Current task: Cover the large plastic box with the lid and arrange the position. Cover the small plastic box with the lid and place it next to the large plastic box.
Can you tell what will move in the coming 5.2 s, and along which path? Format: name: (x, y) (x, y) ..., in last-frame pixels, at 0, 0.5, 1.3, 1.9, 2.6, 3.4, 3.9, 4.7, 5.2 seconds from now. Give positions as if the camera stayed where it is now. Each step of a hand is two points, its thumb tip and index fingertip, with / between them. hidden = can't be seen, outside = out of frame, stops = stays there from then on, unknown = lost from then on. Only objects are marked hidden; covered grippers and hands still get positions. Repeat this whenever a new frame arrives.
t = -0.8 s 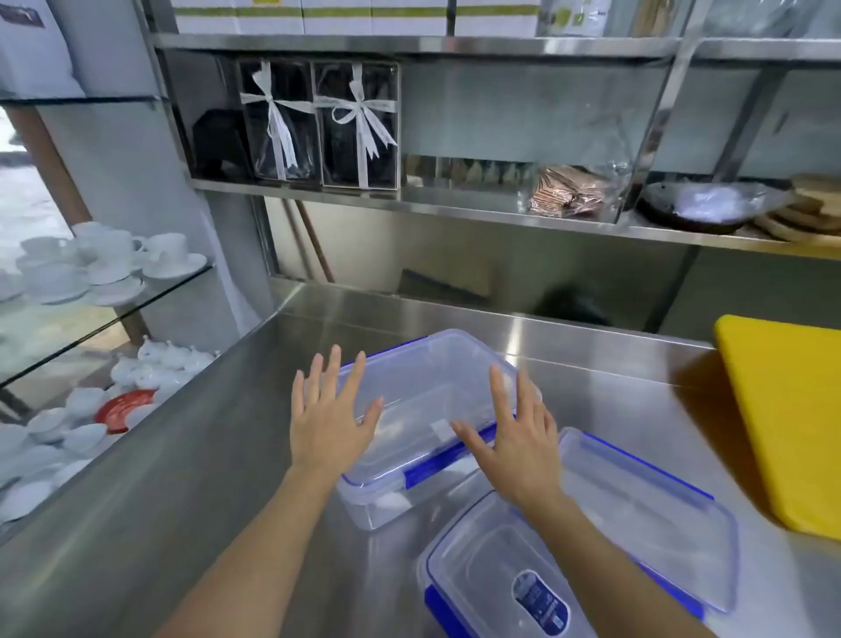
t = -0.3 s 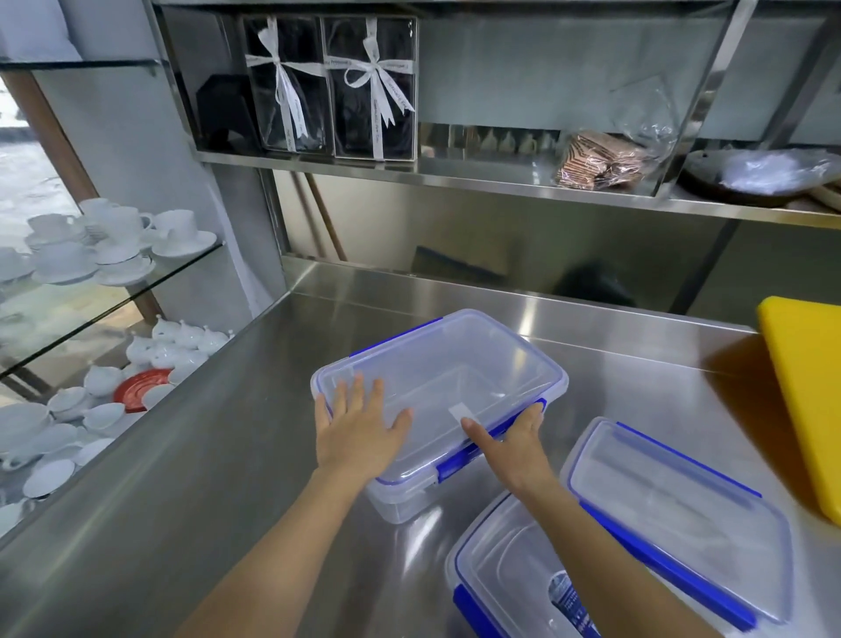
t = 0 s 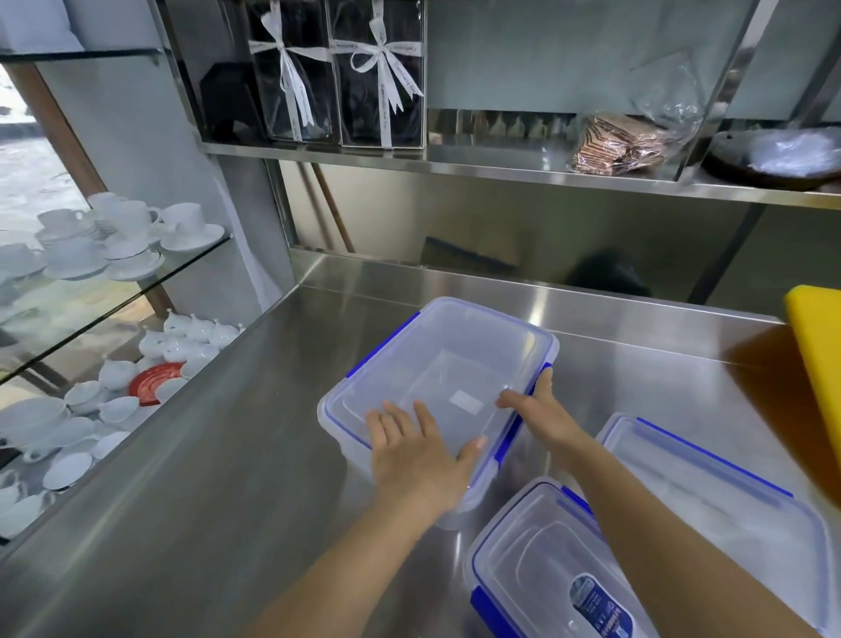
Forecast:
large clear lidded plastic box: (440, 395) (446, 400) (437, 353) (437, 341) (426, 339) stops
small clear lidded plastic box: (716, 520) (716, 520) (716, 520) (716, 520) (692, 516) (643, 455) (606, 398) (587, 351) (586, 352)
left hand: (476, 433)/(412, 392) (383, 357)/(369, 339) (394, 350)/(367, 330) (385, 335)/(362, 324) (635, 495)/(572, 444) (649, 529)/(599, 400) (598, 439)/(579, 399) (577, 414)/(562, 362) (565, 495)/(528, 449)
right hand: (494, 398)/(521, 370) (492, 390)/(503, 381) (483, 415)/(485, 361) (483, 390)/(493, 355) (702, 474)/(717, 442) (670, 529)/(691, 422) (632, 459)/(648, 389) (610, 396)/(636, 369) (602, 511)/(600, 481)

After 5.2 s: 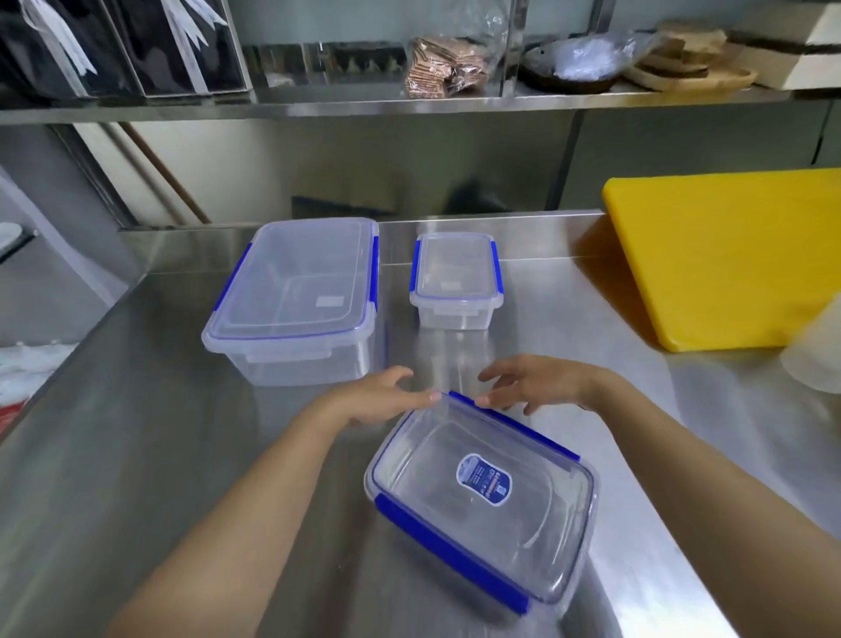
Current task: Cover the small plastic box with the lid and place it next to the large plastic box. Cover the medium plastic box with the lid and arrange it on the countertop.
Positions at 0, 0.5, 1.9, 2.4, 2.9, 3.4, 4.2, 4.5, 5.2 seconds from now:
medium lidded plastic box with blue label: (482, 497) (488, 484) (570, 331) (557, 269) (585, 266) stops
left hand: (443, 396)/(412, 370) (426, 471)/(384, 420) (562, 391)/(560, 380) (567, 309)/(536, 275) (606, 312)/(566, 271) (486, 262)/(462, 243) (455, 279)/(418, 265) (418, 244)/(391, 224) (280, 302)/(252, 285)
right hand: (474, 398)/(475, 377) (492, 442)/(505, 426) (596, 412)/(610, 372) (586, 289)/(584, 271) (610, 287)/(612, 280) (558, 278)/(568, 264) (480, 296)/(491, 262) (454, 273)/(462, 248) (333, 299)/(361, 272)

